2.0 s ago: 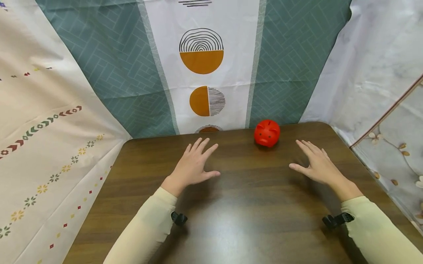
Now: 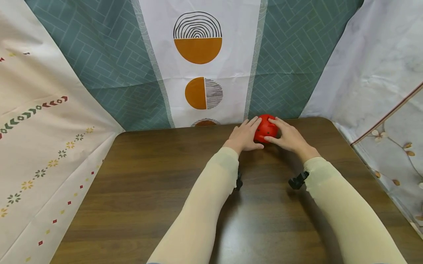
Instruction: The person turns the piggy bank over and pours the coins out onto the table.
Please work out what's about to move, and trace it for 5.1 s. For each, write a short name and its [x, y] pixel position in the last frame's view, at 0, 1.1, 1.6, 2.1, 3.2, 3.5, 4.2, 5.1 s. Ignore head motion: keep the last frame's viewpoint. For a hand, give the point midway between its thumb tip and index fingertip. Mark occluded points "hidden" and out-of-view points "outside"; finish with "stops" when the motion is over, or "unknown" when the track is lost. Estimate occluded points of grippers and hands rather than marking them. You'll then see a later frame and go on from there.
red piggy bank: [266, 128] [253, 135] [242, 139] [232, 147] [225, 166] [227, 167] [226, 168] [228, 162]
left hand: [261, 132] [247, 139] [235, 144] [224, 153] [220, 171] [222, 173] [222, 172] [223, 162]
right hand: [266, 129] [254, 136] [244, 141] [233, 149] [227, 168] [228, 170] [228, 172] [233, 163]

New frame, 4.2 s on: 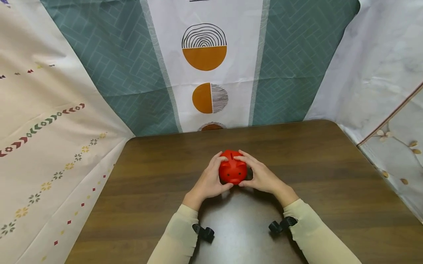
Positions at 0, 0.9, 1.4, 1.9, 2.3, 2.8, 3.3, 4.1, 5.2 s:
red piggy bank: [233, 168] [235, 162] [235, 162] [235, 162] [235, 162] [230, 157] [230, 158] [235, 159] [234, 161]
left hand: [228, 172] [229, 161] [230, 163] [232, 164] [232, 164] [225, 157] [225, 156] [230, 160] [233, 165]
right hand: [235, 172] [239, 162] [240, 161] [241, 160] [241, 157] [237, 161] [236, 161] [240, 155] [241, 155]

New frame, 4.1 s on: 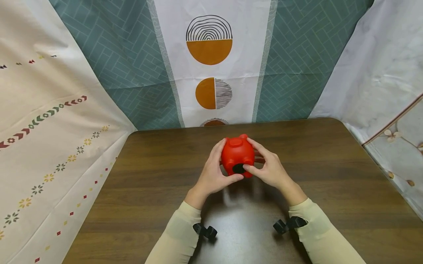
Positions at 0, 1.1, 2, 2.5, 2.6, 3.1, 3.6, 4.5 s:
black round stopper: [239, 169] [240, 165] [236, 159] [236, 159] [237, 159] stops
right hand: [244, 153] [244, 153] [241, 159] [241, 156] [240, 157] [237, 163] stops

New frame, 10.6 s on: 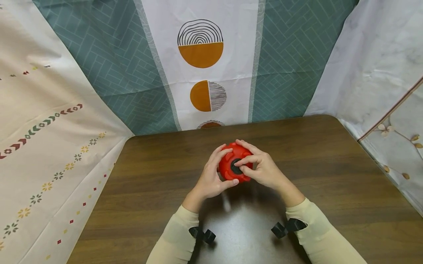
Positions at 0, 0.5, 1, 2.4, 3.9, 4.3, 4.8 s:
red piggy bank: [235, 163] [235, 160] [236, 161] [233, 160] [227, 157] stops
black round stopper: [237, 166] [237, 164] [238, 165] [238, 165] [295, 167] [297, 161] [293, 162]
left hand: [234, 166] [233, 164] [234, 165] [232, 164] [227, 162] stops
right hand: [237, 167] [235, 165] [235, 167] [236, 167] [293, 168] [295, 163] [291, 163]

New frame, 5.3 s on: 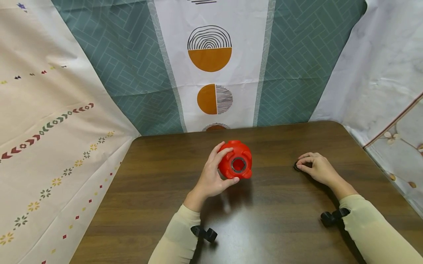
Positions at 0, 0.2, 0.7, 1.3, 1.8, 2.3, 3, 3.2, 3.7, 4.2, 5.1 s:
left hand: [234, 165] [234, 164] [234, 164] [233, 164] [235, 164] [234, 160] [225, 152] [225, 151] [225, 152] [229, 157] [230, 158]
right hand: [296, 167] [296, 166] [296, 164] [264, 154] [242, 155] [243, 153] [240, 155] [240, 155] [241, 154] [241, 157] [239, 159]

